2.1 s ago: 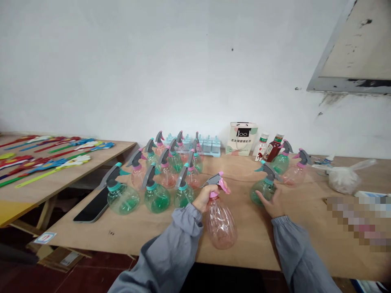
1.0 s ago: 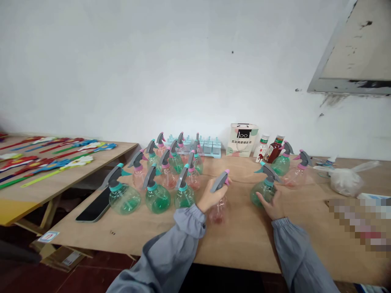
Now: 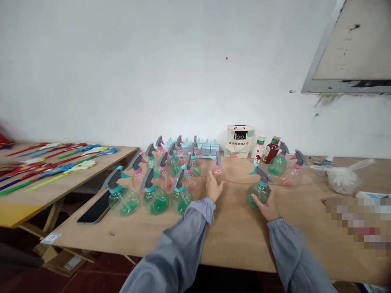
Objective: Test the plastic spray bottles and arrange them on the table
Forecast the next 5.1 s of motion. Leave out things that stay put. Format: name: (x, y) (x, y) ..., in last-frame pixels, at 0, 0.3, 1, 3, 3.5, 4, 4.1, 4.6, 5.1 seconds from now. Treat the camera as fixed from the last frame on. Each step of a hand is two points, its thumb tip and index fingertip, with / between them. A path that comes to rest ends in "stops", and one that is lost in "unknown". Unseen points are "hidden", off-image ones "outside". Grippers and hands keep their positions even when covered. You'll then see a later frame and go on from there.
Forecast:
pink spray bottle with pink trigger: (218, 173) (213, 157) (210, 153) stops
green spray bottle with teal trigger: (258, 192) (257, 192) (251, 190) (219, 212) (220, 212) (218, 212) (218, 213) (219, 210) (218, 208)
pink spray bottle with pink trigger: (293, 173) (293, 173) (293, 173) hidden (261, 179) (260, 180) stops
left hand: (223, 182)/(212, 168) (217, 165)/(207, 155) (233, 169)/(233, 161) (219, 193)/(225, 183) (219, 192)/(224, 182) (215, 189)/(219, 184) (216, 190)/(222, 183) (218, 191)/(223, 186) (217, 190)/(223, 183)

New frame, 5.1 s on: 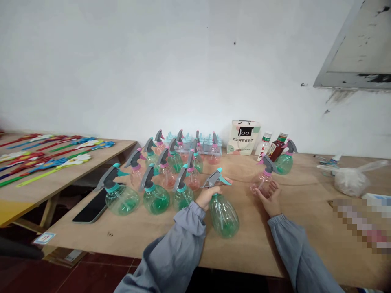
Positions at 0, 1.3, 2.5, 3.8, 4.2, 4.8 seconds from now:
green spray bottle with teal trigger: (224, 212) (219, 192) (219, 164) (216, 162) stops
pink spray bottle with pink trigger: (264, 182) (262, 184) (256, 186) (219, 205) (220, 213) (221, 213)
green spray bottle with pink trigger: (284, 161) (284, 161) (284, 161) hidden (266, 186) (264, 190)
left hand: (223, 192)/(229, 184) (231, 180)/(221, 167) (230, 169)/(216, 158) (224, 187)/(226, 180) (222, 191)/(228, 183) (225, 193)/(230, 185)
right hand: (255, 189)/(271, 180) (254, 190)/(269, 181) (249, 193)/(265, 181) unknown

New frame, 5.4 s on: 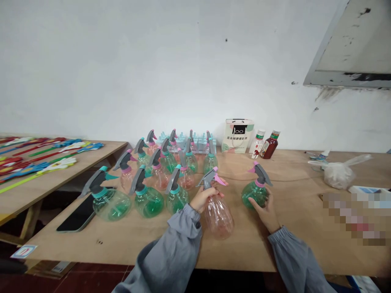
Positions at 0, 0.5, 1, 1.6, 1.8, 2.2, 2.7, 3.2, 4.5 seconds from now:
pink spray bottle with pink trigger: (217, 212) (216, 214) (216, 216) (212, 184) (213, 179) stops
green spray bottle with pink trigger: (255, 192) (255, 192) (254, 193) (255, 192) (254, 192) (255, 194) (239, 205) (222, 226) (215, 232)
left hand: (219, 192)/(222, 185) (218, 193)/(221, 186) (218, 192)/(220, 188) (221, 172)/(216, 165) (224, 168)/(215, 161) (224, 167)/(205, 155) (255, 204)/(237, 175) (232, 210)/(232, 191) (221, 203)/(229, 196)
right hand: (250, 199)/(262, 186) (249, 199)/(261, 186) (249, 199)/(261, 186) (249, 200)/(260, 186) (249, 200)/(260, 186) (249, 199)/(261, 187) (239, 219)/(241, 199) (241, 225)/(233, 200) (241, 204)/(241, 199)

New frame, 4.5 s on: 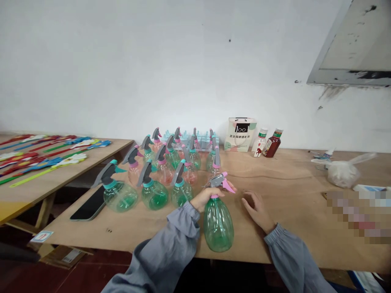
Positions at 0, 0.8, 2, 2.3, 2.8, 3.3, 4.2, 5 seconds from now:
pink spray bottle with pink trigger: (216, 170) (216, 170) (216, 170) (216, 170) (216, 170) (214, 177) stops
green spray bottle with pink trigger: (218, 220) (217, 221) (219, 223) (222, 211) (225, 206) (242, 200) (235, 208) (237, 210)
left hand: (224, 195)/(231, 190) (222, 194)/(229, 190) (227, 195)/(233, 191) (232, 193)/(226, 178) (237, 204)/(219, 183) (219, 181)/(208, 169) (221, 185)/(208, 170) (221, 188)/(209, 171)
right hand: (243, 199)/(243, 195) (243, 199)/(242, 197) (245, 198)/(244, 195) (244, 198)/(244, 194) (227, 202)/(233, 178) (239, 176)/(235, 171) (236, 182)/(225, 179) (236, 182)/(223, 177)

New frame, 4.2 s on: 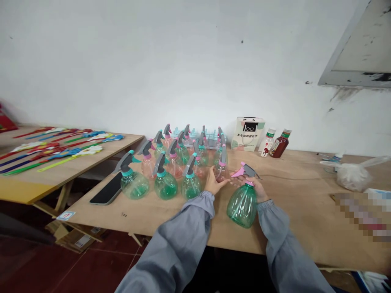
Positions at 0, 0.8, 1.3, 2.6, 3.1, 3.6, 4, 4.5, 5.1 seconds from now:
green spray bottle with pink trigger: (243, 202) (245, 205) (242, 205) (244, 208) (245, 208) (245, 207) (269, 185) (282, 180) (287, 163)
right hand: (244, 177)/(233, 174) (245, 177)/(232, 173) (244, 178)/(233, 175) (243, 184)/(236, 179) (244, 184)/(238, 180) (249, 182)/(243, 179) (272, 169)/(269, 167) (274, 182)/(292, 170) (281, 169)/(293, 169)

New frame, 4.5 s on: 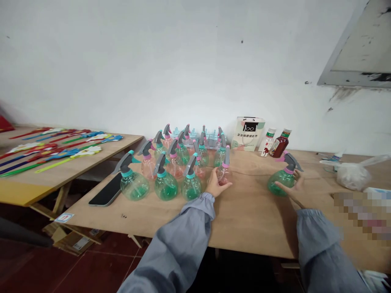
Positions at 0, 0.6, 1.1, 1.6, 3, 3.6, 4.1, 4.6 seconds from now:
green spray bottle with teal trigger: (221, 157) (221, 157) (221, 157) (221, 157) (223, 170) stops
pink spray bottle with pink trigger: (224, 173) (225, 175) (231, 176) (244, 185) (241, 207) (239, 211) (238, 211) (241, 209)
green spray bottle with pink trigger: (282, 179) (287, 163) (287, 159) stops
left hand: (231, 184)/(218, 167) (232, 187)/(219, 168) (238, 188)/(225, 169) (251, 203)/(238, 180) (224, 183)/(218, 166) (225, 180)/(218, 166) unknown
right hand: (275, 182)/(292, 169) (281, 168)/(293, 168) (288, 165)/(302, 167) (244, 174)/(249, 161) (243, 169)/(228, 176) (239, 174)/(232, 180) (237, 176)/(232, 183) (242, 172)/(232, 179)

